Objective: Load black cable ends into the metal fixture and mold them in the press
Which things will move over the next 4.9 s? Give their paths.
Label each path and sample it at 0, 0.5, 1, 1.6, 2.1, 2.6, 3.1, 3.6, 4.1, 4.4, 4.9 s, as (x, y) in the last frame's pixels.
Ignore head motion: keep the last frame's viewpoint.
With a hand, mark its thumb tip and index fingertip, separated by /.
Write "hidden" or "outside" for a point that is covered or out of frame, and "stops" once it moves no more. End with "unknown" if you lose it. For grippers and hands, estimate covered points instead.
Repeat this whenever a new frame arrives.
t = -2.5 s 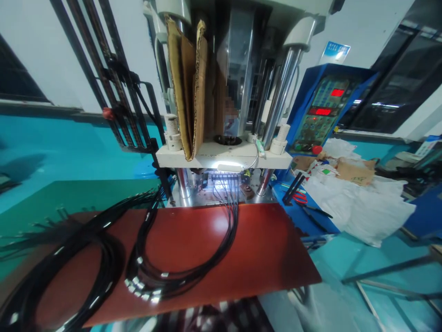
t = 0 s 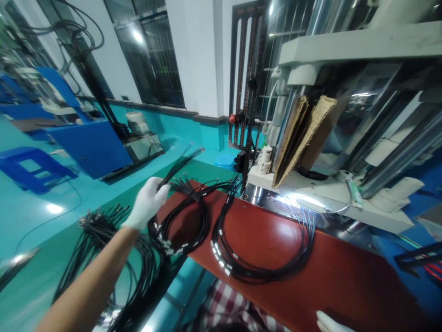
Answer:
bunch of black cables with metal ends: hidden outside outside outside outside outside (264, 329) outside (257, 326) (258, 325) (256, 331)
long metal fixture bar: hidden hidden hidden (268, 223) (289, 241) (290, 241) (286, 240) (289, 243) (286, 242) (287, 246) (288, 246)

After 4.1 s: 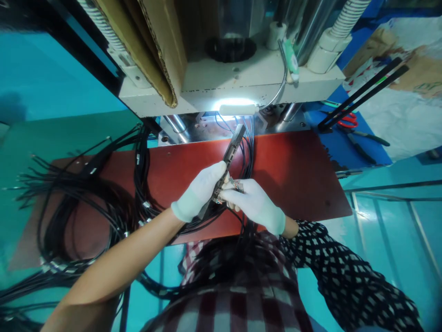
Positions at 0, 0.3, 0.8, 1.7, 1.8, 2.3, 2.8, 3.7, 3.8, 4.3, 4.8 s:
bunch of black cables with metal ends: (204, 281) (204, 280) (206, 282) (206, 286) (205, 286) (205, 283) (206, 279) (209, 282) (211, 280) (214, 290) (200, 288)
left hand: (226, 162)/(228, 184) (228, 166)/(230, 188) (234, 172)/(225, 184) (229, 172)/(227, 190) (228, 170)/(226, 188) (232, 172)/(222, 185) (227, 171)/(226, 189) (229, 174)/(223, 189) (227, 173)/(223, 188) (228, 172)/(224, 189) (223, 175)/(223, 191)
right hand: (221, 193)/(226, 204) (222, 197)/(225, 207) (225, 195)/(229, 206) (233, 189)/(238, 202) (228, 190)/(233, 202) (227, 190)/(234, 200) (234, 188)/(240, 199) (258, 171)/(247, 171) (284, 170)/(264, 169) (265, 205)/(265, 206) (228, 181)/(230, 190)

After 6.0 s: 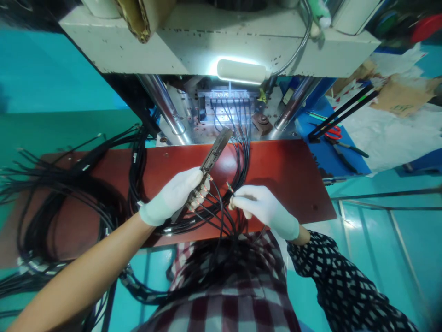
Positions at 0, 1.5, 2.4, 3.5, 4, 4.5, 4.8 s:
bunch of black cables with metal ends: (190, 286) (203, 298) (193, 284) (195, 280) (190, 283) stops
long metal fixture bar: (202, 175) (176, 173) (212, 188) (215, 188) (216, 183) (217, 183) (214, 186)
left hand: (204, 172)/(207, 188) (180, 164)/(174, 191) (222, 184)/(218, 196) stops
right hand: (232, 200)/(232, 206) (271, 197)/(268, 200) (234, 179)/(240, 191) stops

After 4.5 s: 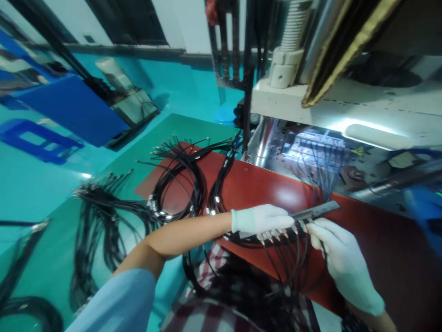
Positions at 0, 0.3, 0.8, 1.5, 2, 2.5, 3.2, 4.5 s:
bunch of black cables with metal ends: (238, 302) (244, 302) (249, 306) (251, 305) (250, 303) (250, 303) (236, 298) (228, 295)
long metal fixture bar: (290, 219) (284, 221) (285, 222) (283, 221) (280, 220) (282, 223) (276, 217) (275, 215)
left hand: (296, 221)/(281, 231) (296, 223)/(280, 231) (296, 224)/(281, 233) (294, 222)/(282, 232) (291, 218)/(276, 229) (294, 223)/(280, 231) (292, 214)/(276, 224) (289, 211)/(277, 223)
right hand: (309, 219)/(316, 243) (308, 222)/(315, 244) (307, 224)/(310, 239) (307, 222)/(312, 239) (306, 221)/(313, 238) (305, 220)/(312, 240) (306, 221)/(300, 220) (285, 229)/(286, 228)

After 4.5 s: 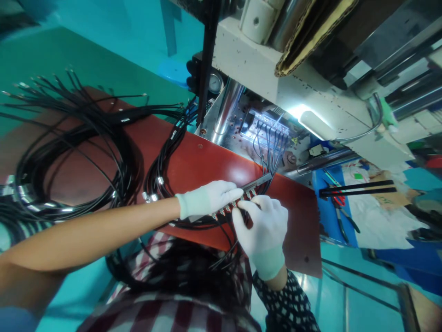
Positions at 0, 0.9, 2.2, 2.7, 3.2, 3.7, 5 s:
bunch of black cables with metal ends: (173, 286) (171, 285) (169, 286) (165, 294) (163, 289) (163, 292) (184, 277)
long metal fixture bar: (231, 196) (232, 196) (233, 191) (230, 189) (229, 188) (231, 189) (226, 187)
left hand: (245, 191)/(232, 203) (245, 191)/(232, 203) (245, 190)/(230, 193) (35, 160)/(35, 177) (96, 155)/(96, 160) (14, 138)/(5, 139) (247, 183)/(241, 182)
right hand: (239, 208)/(240, 207) (226, 214)/(227, 213) (221, 210)/(219, 213) (218, 207)/(218, 209) (218, 210)/(217, 206) (219, 210)/(218, 205) (282, 197)/(270, 197)

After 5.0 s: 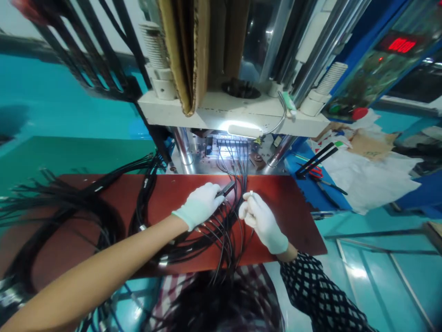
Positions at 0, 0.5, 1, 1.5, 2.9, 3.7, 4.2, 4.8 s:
bunch of black cables with metal ends: (190, 309) (195, 290) (188, 287) (186, 291) (166, 309) stops
long metal fixture bar: (207, 206) (202, 204) (199, 202) (199, 202) (190, 199) (191, 198) (193, 199) (189, 203)
left hand: (224, 195)/(221, 195) (219, 186)/(221, 189) (215, 185)/(225, 183) (215, 186)/(224, 182) (206, 177)/(212, 185) (205, 176)/(209, 183) (206, 177)/(211, 182) (205, 176)/(201, 187)
right hand: (250, 194)/(243, 198) (243, 188)/(239, 198) (221, 189)/(227, 199) (221, 190)/(228, 200) (206, 208)/(213, 215) (197, 213)/(207, 220) (194, 212)/(202, 222) (211, 214)/(211, 209)

